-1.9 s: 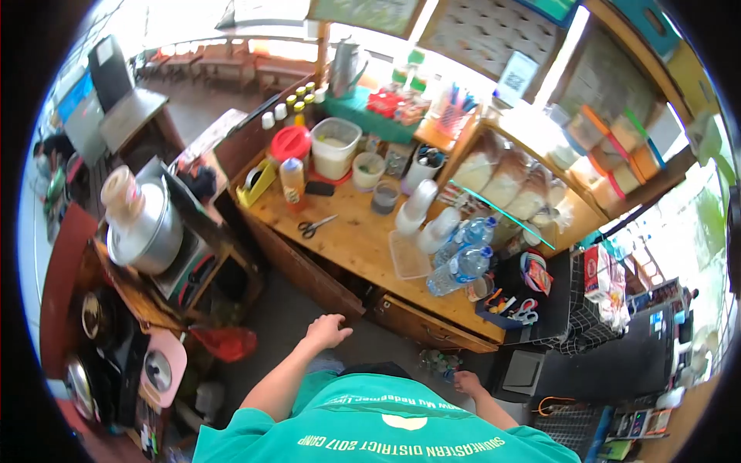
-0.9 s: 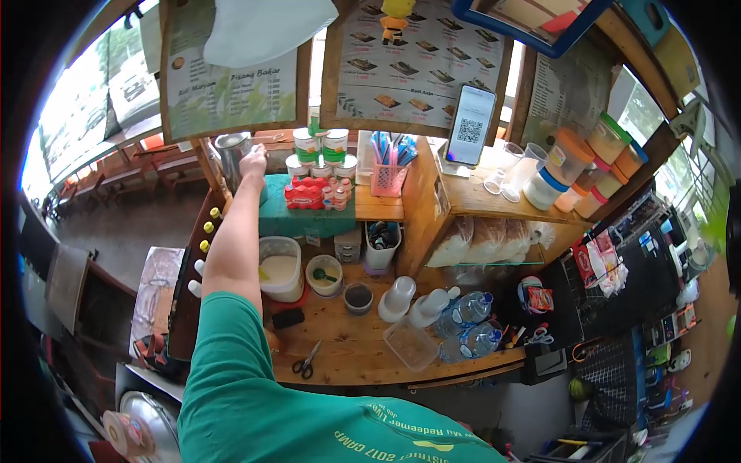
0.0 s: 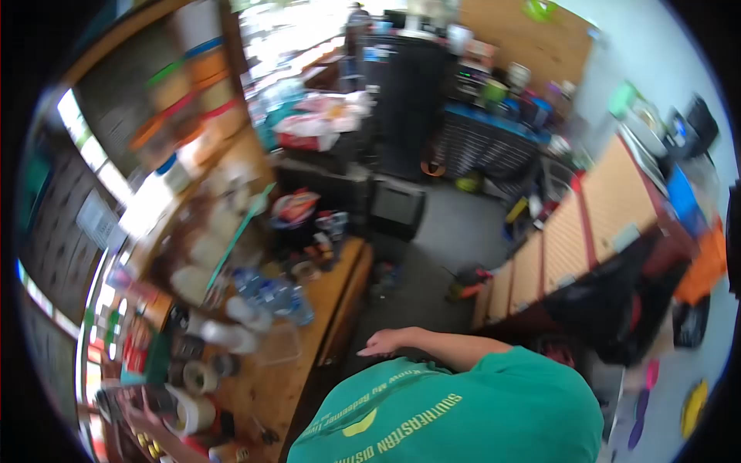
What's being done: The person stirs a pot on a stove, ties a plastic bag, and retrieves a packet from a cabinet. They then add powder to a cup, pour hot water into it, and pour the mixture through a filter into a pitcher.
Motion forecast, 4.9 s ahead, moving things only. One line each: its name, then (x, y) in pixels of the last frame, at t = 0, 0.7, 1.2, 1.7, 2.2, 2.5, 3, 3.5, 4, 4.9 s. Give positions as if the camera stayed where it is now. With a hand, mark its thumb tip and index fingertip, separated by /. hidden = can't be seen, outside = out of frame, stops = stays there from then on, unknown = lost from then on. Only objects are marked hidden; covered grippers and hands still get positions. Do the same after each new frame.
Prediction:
stainless steel long-spout kettle: (133, 402) (352, 326) (449, 189) (478, 137) (531, 119) (557, 125) (579, 137) (590, 133) (597, 122) (612, 173)
cloth filter with wire handle and steel lid: hidden (329, 300) (482, 152) (513, 113) (576, 121) (594, 141) (595, 146) (604, 144) (614, 139) (627, 164)
left hand: (127, 336)/(122, 321) (343, 334)/(346, 311) (454, 190)/(448, 196) (474, 135)/(469, 135) (537, 120)/(532, 122) (560, 134)/(558, 134) (571, 145)/(570, 146) (579, 142)/(579, 143) (588, 128)/(587, 127) (606, 155)/(603, 157)
right hand: (360, 357)/(375, 358) (466, 256)/(474, 267) (478, 183)/(461, 150) (508, 133)/(505, 120) (588, 128)/(581, 124) (602, 140)/(600, 141) (600, 145)/(599, 147) (607, 144)/(608, 148) (619, 139)/(618, 140) (624, 153)/(633, 166)

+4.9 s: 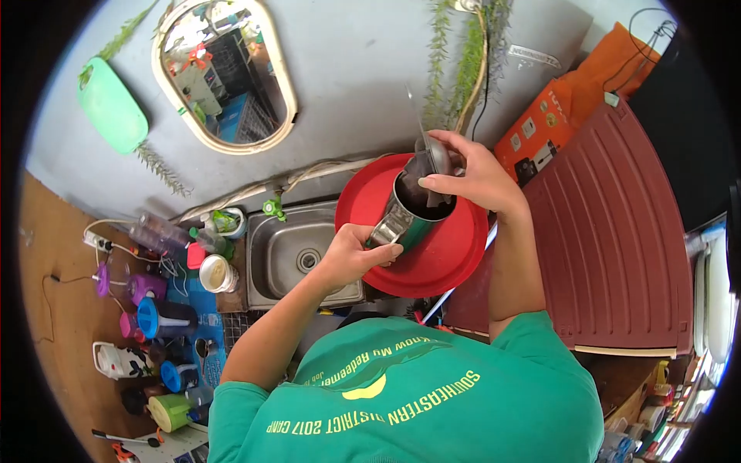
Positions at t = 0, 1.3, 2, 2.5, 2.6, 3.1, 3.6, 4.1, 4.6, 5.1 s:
cloth filter with wire handle and steel lid: (430, 166) hidden (198, 301) hidden hidden hidden hidden hidden hidden hidden
left hand: (399, 249)/(394, 256) (256, 363)/(253, 361) (206, 367)/(205, 367) (205, 370)/(211, 372) (206, 370)/(212, 371) (206, 365)/(206, 365) (210, 368)/(209, 366) (210, 369)/(211, 366) (205, 371)/(205, 368) (203, 369)/(202, 367)
right hand: (427, 182)/(432, 139) (300, 299)/(291, 295) (201, 379)/(203, 376) (203, 366)/(207, 370) (203, 365)/(206, 369) (205, 362)/(208, 364) (201, 361)/(206, 365) (199, 362)/(206, 364) stops

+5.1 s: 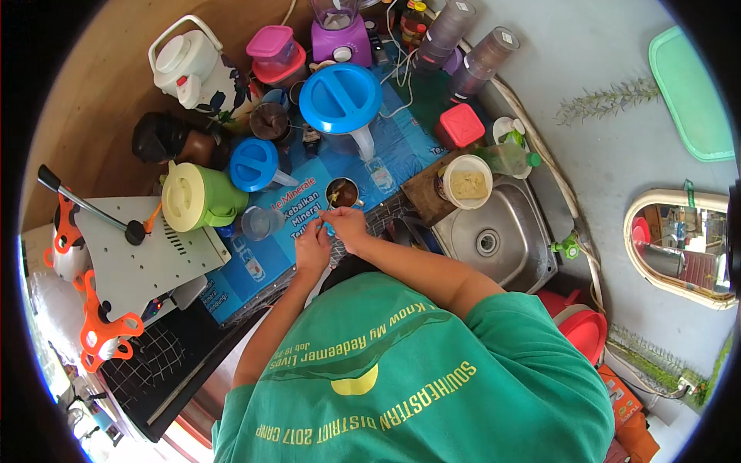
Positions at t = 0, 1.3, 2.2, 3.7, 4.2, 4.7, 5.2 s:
right hand: (321, 210)/(326, 218) (322, 208)/(326, 218) (321, 206)/(325, 216) (322, 208)/(316, 211) (323, 211)/(318, 213) (330, 206)/(325, 206) (332, 201)/(334, 200)

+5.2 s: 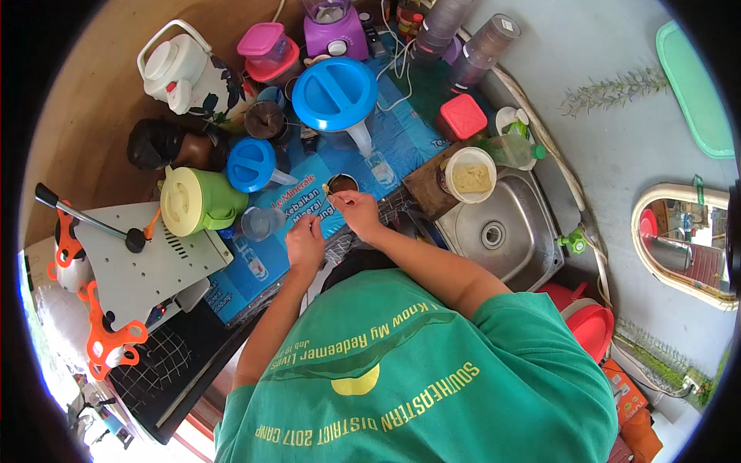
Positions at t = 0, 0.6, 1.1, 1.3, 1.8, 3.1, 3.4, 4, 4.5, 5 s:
left hand: (317, 219)/(315, 221) (309, 231)/(311, 225) (297, 221)/(299, 216) (304, 218)/(303, 216) (317, 219)/(320, 223) (321, 216)/(324, 228) (322, 216)/(324, 228) stops
right hand: (331, 199)/(334, 197) (342, 191)/(344, 189) (348, 191)/(344, 189) (345, 196)/(343, 192) (340, 201)/(342, 200) (335, 203)/(339, 191) (333, 203)/(337, 199) (336, 200)/(342, 198) (336, 197)/(344, 197) (347, 185)/(342, 192)

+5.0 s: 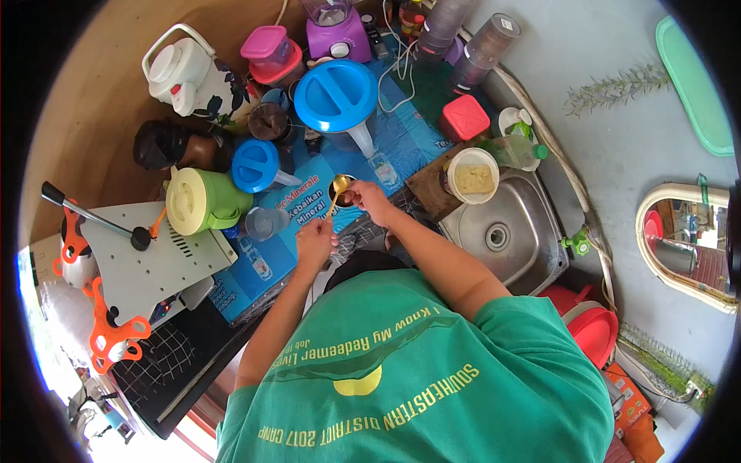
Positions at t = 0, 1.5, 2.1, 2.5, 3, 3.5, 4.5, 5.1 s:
left hand: (329, 218)/(331, 230) (328, 220)/(324, 227) (324, 228)/(325, 214) (331, 222)/(335, 220) (327, 224)/(323, 216) (327, 227)/(324, 220) (320, 225)/(324, 226) (324, 219)/(332, 233)
right hand: (350, 186)/(344, 192) (340, 207)/(342, 207) (343, 201)/(339, 202) (342, 203)/(338, 204) (336, 204)/(333, 204) (335, 204)/(333, 204) (353, 199)/(351, 198) (354, 191)/(352, 194)

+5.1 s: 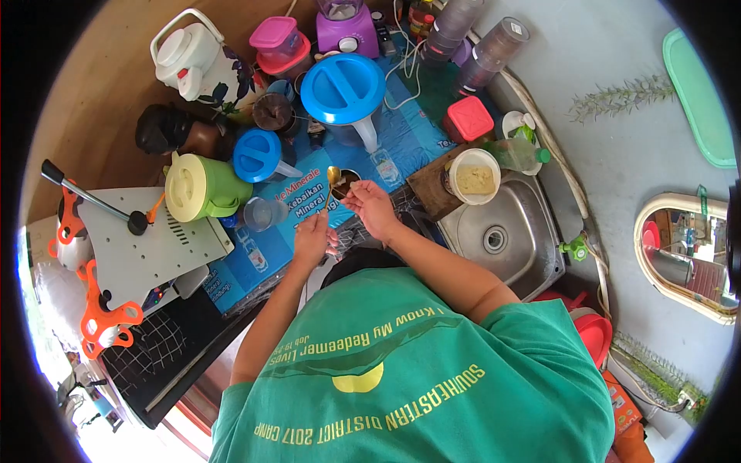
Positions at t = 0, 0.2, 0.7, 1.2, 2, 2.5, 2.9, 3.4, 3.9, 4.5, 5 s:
gold spoon: (332, 184) (336, 186) (343, 186) (341, 189) (332, 200) (328, 199) (325, 176) (328, 198) (324, 198) (280, 163) (274, 181)
left hand: (324, 212)/(331, 227) (330, 211)/(333, 228) (333, 208)/(338, 231) (332, 211)/(323, 220) (311, 227)/(311, 223) (314, 211)/(308, 217) (314, 205)/(307, 216) (313, 214)/(307, 219) (313, 211)/(303, 219) (281, 202)/(282, 208) (274, 223)/(273, 224)
right hand: (355, 185)/(353, 188) (350, 186)/(348, 191) (346, 191)/(348, 191) (340, 193)/(345, 197) (345, 181)/(352, 185) (340, 181)/(344, 185) (336, 189)/(340, 191) (338, 181)/(341, 183) (343, 178)/(348, 183) (339, 185)/(347, 187) (347, 176)/(349, 176)

